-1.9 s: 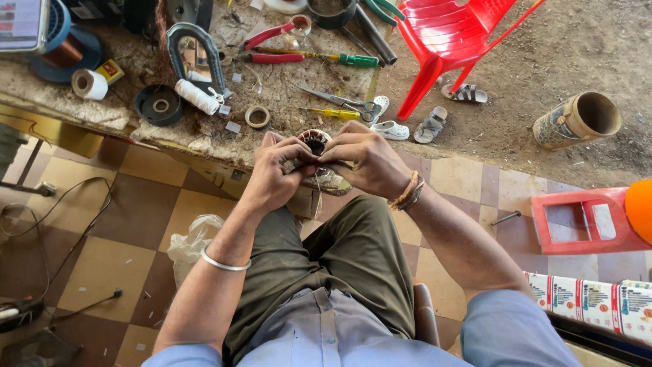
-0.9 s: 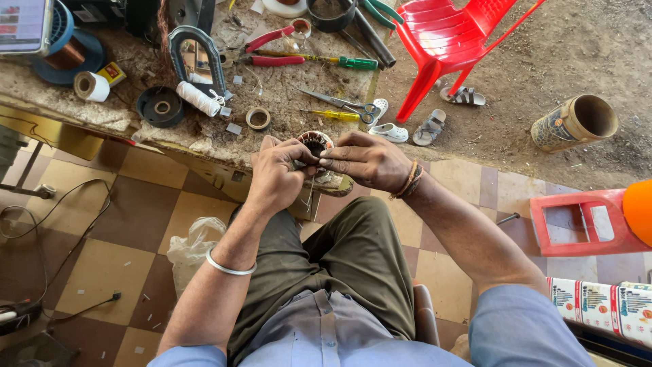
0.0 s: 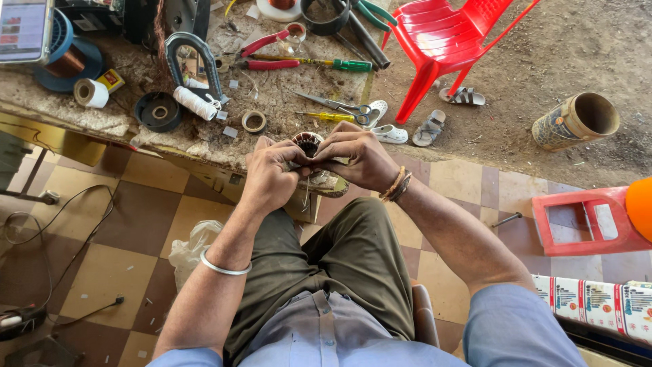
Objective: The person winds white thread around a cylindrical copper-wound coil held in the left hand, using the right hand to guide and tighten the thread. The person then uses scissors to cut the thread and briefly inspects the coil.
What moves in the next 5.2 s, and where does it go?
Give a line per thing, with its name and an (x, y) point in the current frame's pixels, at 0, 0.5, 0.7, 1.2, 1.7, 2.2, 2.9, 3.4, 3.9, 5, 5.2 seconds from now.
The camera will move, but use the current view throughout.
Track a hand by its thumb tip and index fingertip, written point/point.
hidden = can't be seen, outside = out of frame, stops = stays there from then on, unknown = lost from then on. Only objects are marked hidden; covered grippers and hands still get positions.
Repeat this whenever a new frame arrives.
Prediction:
length of white thread: (308, 186) (313, 177) (313, 196) (344, 213) (328, 192) (320, 188) (320, 188) (318, 183) (320, 182) (318, 177) (320, 176)
left hand: (300, 172)/(309, 160) (306, 173)/(307, 163) (308, 173)/(309, 160) (303, 172)/(309, 159) (301, 172)/(307, 158) (303, 173)/(309, 160) (304, 172)/(309, 159) (304, 171)/(311, 159) (302, 171)/(311, 159) (302, 171)/(310, 142) (300, 171)/(310, 141)
right hand: (322, 171)/(317, 160) (302, 193)/(309, 184) (322, 226)/(327, 233) (394, 260)/(389, 251) (366, 191)/(369, 181) (344, 174)/(350, 170) (337, 178)/(343, 178) (332, 178)/(337, 176) (331, 167)/(335, 166) (324, 174)/(327, 172) (324, 176)/(328, 176)

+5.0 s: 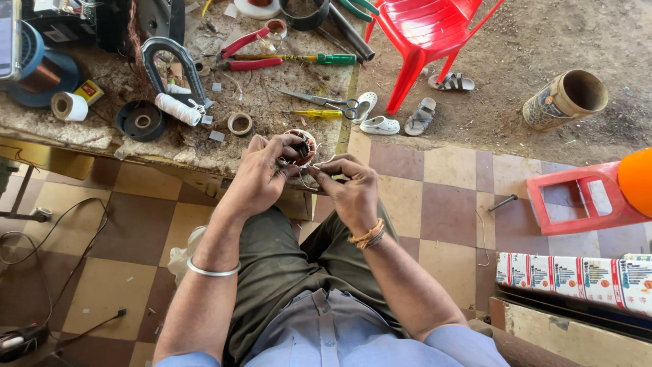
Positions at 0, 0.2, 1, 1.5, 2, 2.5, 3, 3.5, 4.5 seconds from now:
left hand: (292, 171)/(298, 141) (291, 171)/(298, 140) (294, 168)/(291, 136) (299, 168)/(286, 132) (298, 168)/(284, 136) (298, 169)/(286, 143) (291, 168)/(286, 143) (288, 171)/(295, 153) (289, 173)/(297, 151)
right hand: (315, 173)/(318, 170) (315, 174)/(320, 174) (316, 147)/(314, 136) (306, 146)/(304, 140) (299, 140)/(294, 133) (299, 147)/(294, 134) (294, 129)/(294, 119) (327, 179)/(316, 171) (317, 184)/(308, 176)

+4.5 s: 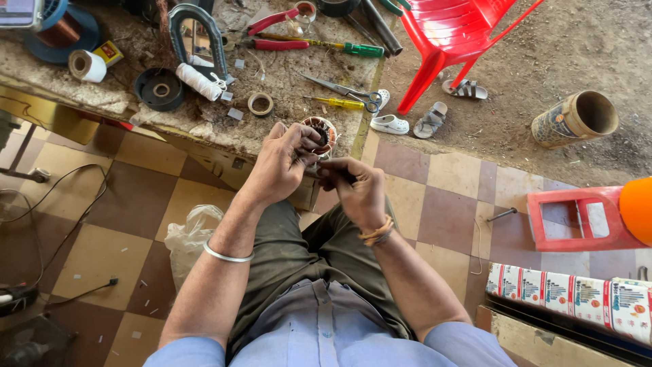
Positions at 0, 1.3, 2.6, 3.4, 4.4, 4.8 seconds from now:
length of white thread: (322, 160) (332, 168) (325, 161) (332, 149) (328, 163) (338, 174)
left hand: (304, 159)/(315, 138) (315, 158)/(325, 145) (318, 160)/(320, 151) (322, 159)/(319, 151) (313, 157)/(314, 147) (314, 156)/(314, 150)
right hand: (330, 173)/(322, 165) (366, 209)/(357, 210) (341, 194)/(327, 161) (346, 147)/(348, 140) (346, 173)/(344, 169) (377, 209)/(379, 204)

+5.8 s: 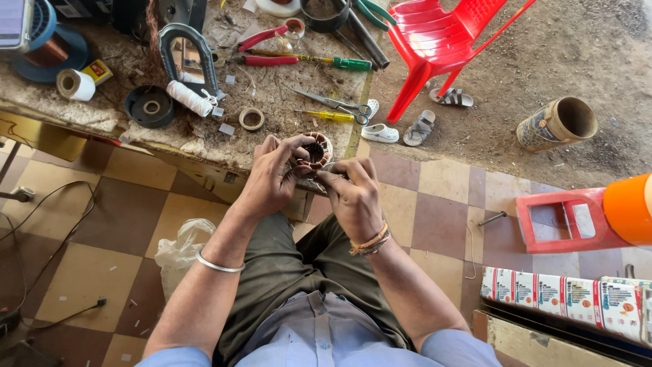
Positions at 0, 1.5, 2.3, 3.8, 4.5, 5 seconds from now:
length of white thread: (317, 175) (318, 182) (317, 179) (322, 177) (322, 179) (327, 196)
left hand: (301, 170)/(310, 141) (310, 167)/(297, 138) (311, 168)/(300, 141) (310, 168)/(302, 146) (310, 168)/(300, 146) (311, 170)/(314, 152)
right hand: (326, 180)/(319, 169) (338, 179)/(336, 169) (329, 137)/(335, 134) (342, 184)/(330, 176) (330, 195)/(322, 192) (364, 185)/(356, 181)

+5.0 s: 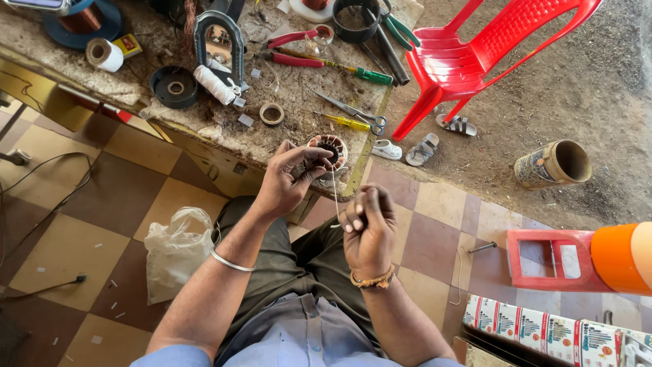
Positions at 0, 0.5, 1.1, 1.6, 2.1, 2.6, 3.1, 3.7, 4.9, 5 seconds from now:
length of white thread: (336, 199) (330, 179) (339, 173) (343, 176) (343, 177) (341, 176) (339, 177) (343, 178) (347, 170) (347, 171)
left hand: (323, 171)/(329, 154) (324, 172)/(331, 168) stops
right hand: (374, 193)/(367, 188) (329, 200)/(330, 183) (351, 178)/(352, 170) (363, 181)/(356, 163) (360, 175)/(362, 168) (357, 175)/(359, 168) (343, 184)/(348, 183) (352, 167)/(344, 163) (345, 193)/(344, 181) (343, 194)/(342, 185)

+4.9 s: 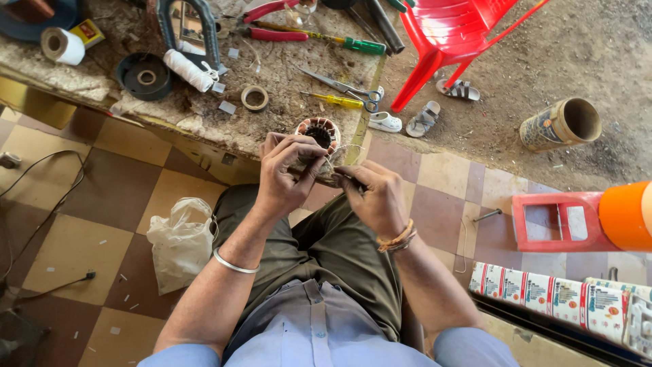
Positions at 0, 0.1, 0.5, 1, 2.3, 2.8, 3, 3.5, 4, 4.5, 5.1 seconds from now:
length of white thread: (340, 154) (341, 155) (340, 155) (341, 155) (318, 186) (326, 183) (330, 181) (339, 159) stops
left hand: (321, 160)/(322, 155) (323, 161)/(323, 155) (322, 160)/(322, 155) (322, 160)/(321, 155) (323, 160)/(322, 153) (325, 160)/(322, 154) (326, 166)/(327, 157) (325, 170)/(329, 164) (328, 170)/(332, 166) stops
right hand: (340, 179)/(338, 165) (338, 180)/(336, 171) (329, 182)/(326, 167) (331, 178)/(339, 169) (335, 235)/(339, 238) (357, 199)/(348, 203) (362, 186)/(355, 191) (355, 158)/(351, 148) (348, 154)/(345, 146) stops

